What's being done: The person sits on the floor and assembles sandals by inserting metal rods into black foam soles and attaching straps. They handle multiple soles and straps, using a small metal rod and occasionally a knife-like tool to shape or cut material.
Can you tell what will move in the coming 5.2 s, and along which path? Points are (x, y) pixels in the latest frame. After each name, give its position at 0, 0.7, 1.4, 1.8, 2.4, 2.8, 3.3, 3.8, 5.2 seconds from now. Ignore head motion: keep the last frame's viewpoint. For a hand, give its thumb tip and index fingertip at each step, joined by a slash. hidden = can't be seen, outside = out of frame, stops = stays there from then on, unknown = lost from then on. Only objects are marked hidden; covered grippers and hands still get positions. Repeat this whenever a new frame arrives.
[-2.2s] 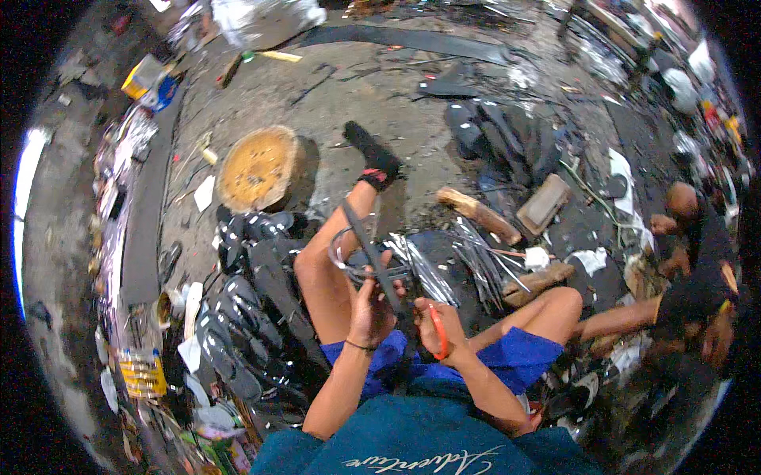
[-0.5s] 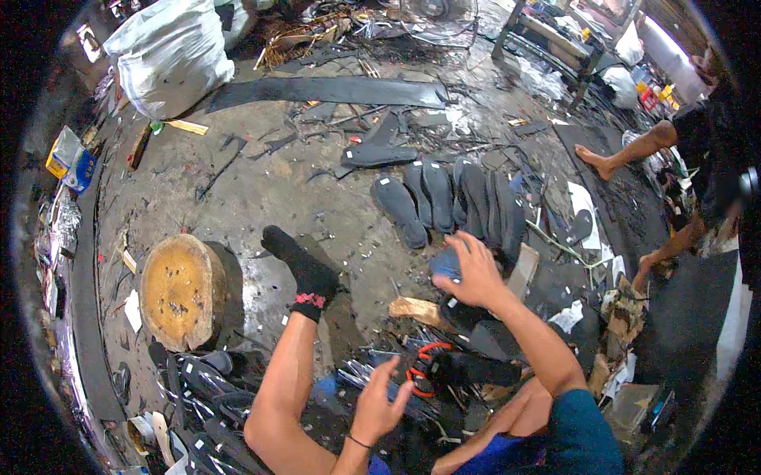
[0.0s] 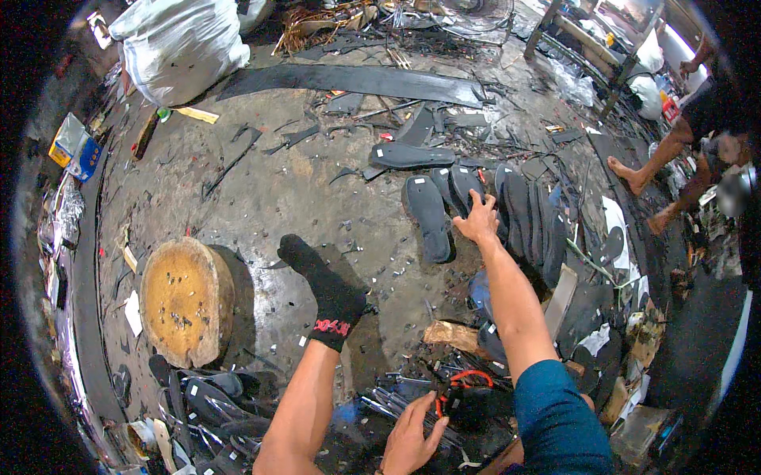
stack of black foam soles: (442, 211) (406, 154) (426, 203) (496, 345) (532, 352) stops
left hand: (444, 421)/(429, 396) (449, 435)/(436, 409) (447, 418)/(432, 392) (470, 352)/(465, 350) (423, 474)/(386, 446) outside outside/(390, 472) outside outside
right hand: (456, 217)/(475, 192) (445, 170)/(437, 136) (449, 237)/(462, 196) (509, 395)/(534, 342) (444, 416)/(453, 396) (423, 416)/(422, 412) outside outside outside

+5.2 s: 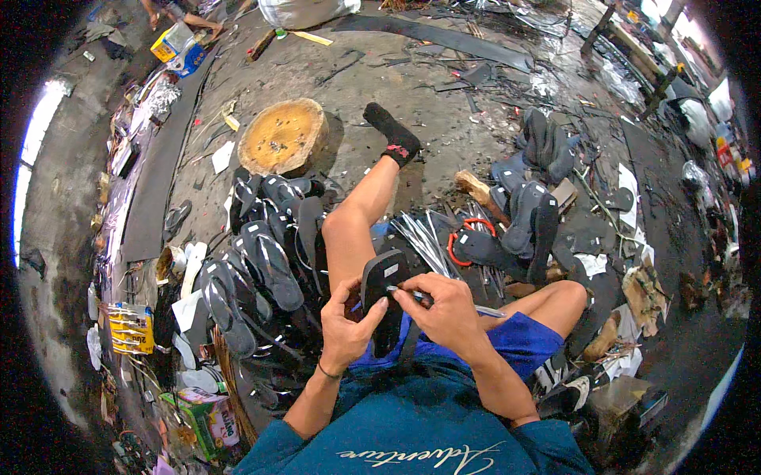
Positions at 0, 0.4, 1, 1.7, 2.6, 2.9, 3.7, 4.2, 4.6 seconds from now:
black foam sole: (383, 297) (386, 298) (395, 311) (400, 314) (428, 296) (391, 295) (403, 237) (412, 237) (409, 247)
silver-grey sandal strap: (446, 302) hidden hidden hidden (451, 286) (437, 288) (453, 232) (466, 239) (468, 258)
left hand: (384, 301)/(370, 277) (383, 312)/(377, 295) (397, 315)/(390, 298) (401, 319)/(400, 296) (411, 333)/(406, 313) (372, 330)/(375, 306) (415, 288)/(411, 275) (421, 285)/(417, 271) (402, 296)/(395, 274)
right hand: (398, 294)/(406, 289) (396, 296)/(403, 290) (405, 312)/(406, 305) (415, 309)/(420, 301) (459, 286)/(464, 282) (491, 269)/(493, 265) (434, 280)/(443, 277) (432, 284)/(438, 276) (443, 271)/(451, 253)

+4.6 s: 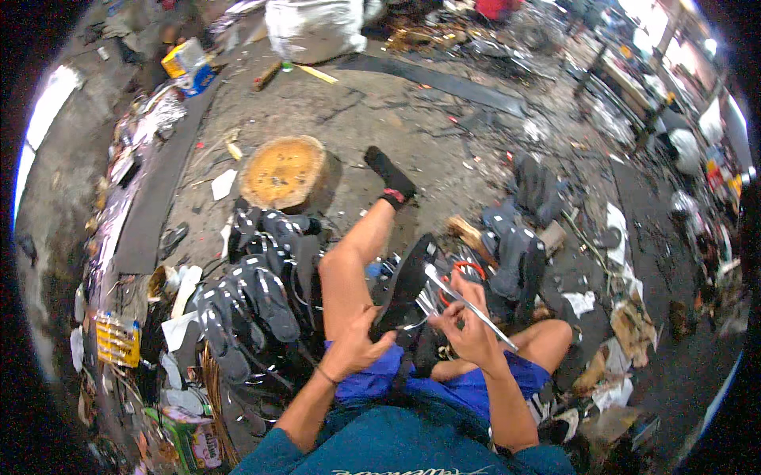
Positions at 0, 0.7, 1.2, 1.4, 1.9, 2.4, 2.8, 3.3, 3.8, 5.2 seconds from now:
black foam sole: (402, 289) (383, 353) (388, 352) (390, 356) (394, 357) (396, 353) (397, 357) (443, 332) (408, 316) hidden
silver-grey sandal strap: (458, 299) (400, 383) (400, 385) (402, 387) (404, 388) (405, 387) (405, 389) (458, 304) (413, 295) hidden
left hand: (394, 334)/(388, 313) (384, 364)/(381, 344) (390, 365)/(388, 333) (390, 366)/(390, 337) (393, 365)/(394, 331) (396, 364)/(397, 329) (398, 363)/(398, 328) (410, 364)/(423, 353) (389, 339)/(375, 305) (392, 266)/(389, 249)
right hand: (434, 312)/(442, 295) (405, 355)/(407, 349) (402, 351)/(407, 346) (406, 354)/(410, 350) (411, 356)/(418, 353) (412, 356)/(416, 353) (413, 359)/(419, 346) (447, 285)/(455, 279) (434, 290)/(449, 260) (410, 334)/(409, 331)

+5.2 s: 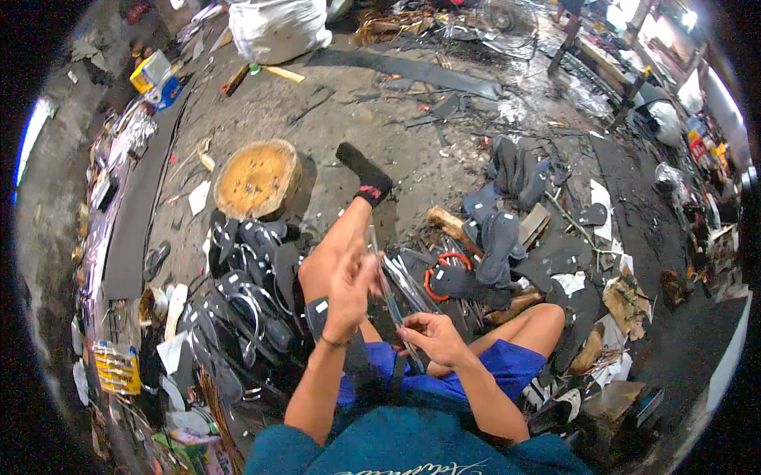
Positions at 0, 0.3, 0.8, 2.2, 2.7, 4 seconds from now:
black foam sole: (339, 342) (339, 342) (339, 342) (339, 342) (361, 345) (392, 360)
silver-grey sandal strap: (390, 297) (393, 303) (390, 317) (393, 310) (392, 332) hidden
left hand: (373, 265)/(368, 247) (348, 248)/(339, 233) (363, 268)/(361, 248) (376, 304)/(371, 291) (354, 336)/(341, 313) (387, 355)/(388, 334)
right hand: (399, 330)/(398, 327) (407, 340)/(402, 339) (409, 344)/(405, 334) (393, 312)/(396, 300) (380, 334)/(384, 326) (403, 350)/(404, 344)

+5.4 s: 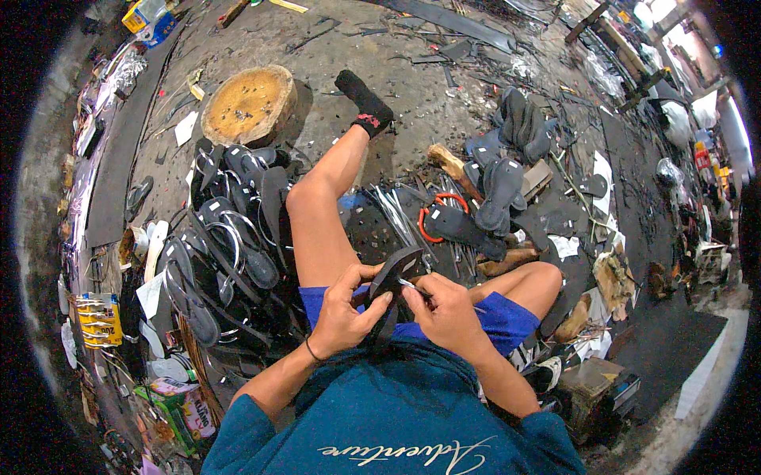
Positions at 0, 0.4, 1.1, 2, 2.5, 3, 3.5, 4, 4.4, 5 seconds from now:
black foam sole: (390, 289) (398, 289) (387, 289) (338, 271) (339, 277) (339, 277) (339, 277) (339, 277) (339, 277) (330, 282)
silver-grey sandal strap: (410, 286) (408, 286) (405, 285) (415, 283) (369, 244) (405, 269) (410, 277) (409, 248) (411, 246) (565, 342)
left hand: (388, 297)/(383, 273) (390, 300)/(390, 278) (381, 297)/(383, 272) (338, 272)/(329, 250) (375, 243)/(391, 248) (388, 238)/(389, 213) (394, 243)/(389, 225) (397, 244)/(391, 227) (394, 251)/(393, 234) (331, 267)/(293, 238)
right hand: (406, 293)/(412, 290) (409, 297)/(410, 285) (409, 291)/(405, 284) (410, 287)/(411, 285) (395, 301)/(384, 288) (411, 265)/(406, 257) (409, 276)/(413, 248) (405, 273)/(407, 248) (416, 262)/(419, 242) outside

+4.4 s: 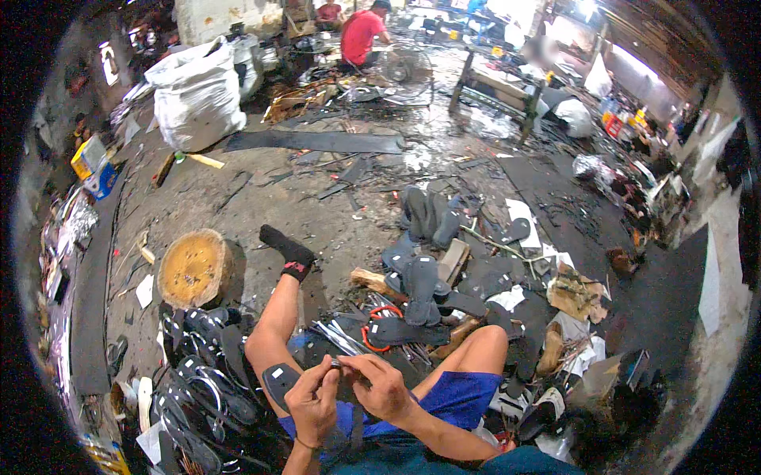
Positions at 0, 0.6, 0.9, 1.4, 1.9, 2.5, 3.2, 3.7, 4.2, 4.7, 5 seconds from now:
black foam sole: (295, 398) (300, 408) (307, 402) (319, 394) (329, 392) (341, 398) (337, 392) (343, 391) (340, 393) (344, 393) (347, 390)
silver-grey sandal strap: (340, 365) (418, 399) (389, 416) (379, 384) (392, 381) (394, 387) (397, 392) (399, 389) (405, 389) (411, 396) (412, 393)
left hand: (330, 372)/(324, 359) (298, 396)/(260, 380) (295, 392)/(282, 377) (323, 399)/(309, 383) (333, 402)/(322, 386) (341, 406)/(335, 390) (342, 400)/(332, 384) (347, 402)/(338, 385) (341, 401)/(334, 387) (345, 402)/(340, 386) (349, 399)/(345, 383)
right hand: (348, 375)/(343, 360) outside outside (334, 392)/(335, 381) (342, 391)/(348, 385) (360, 400)/(358, 393) (355, 394)/(361, 392) (358, 394)/(368, 391) (353, 395)/(357, 395) (358, 396)/(365, 394) (359, 398)/(361, 392)

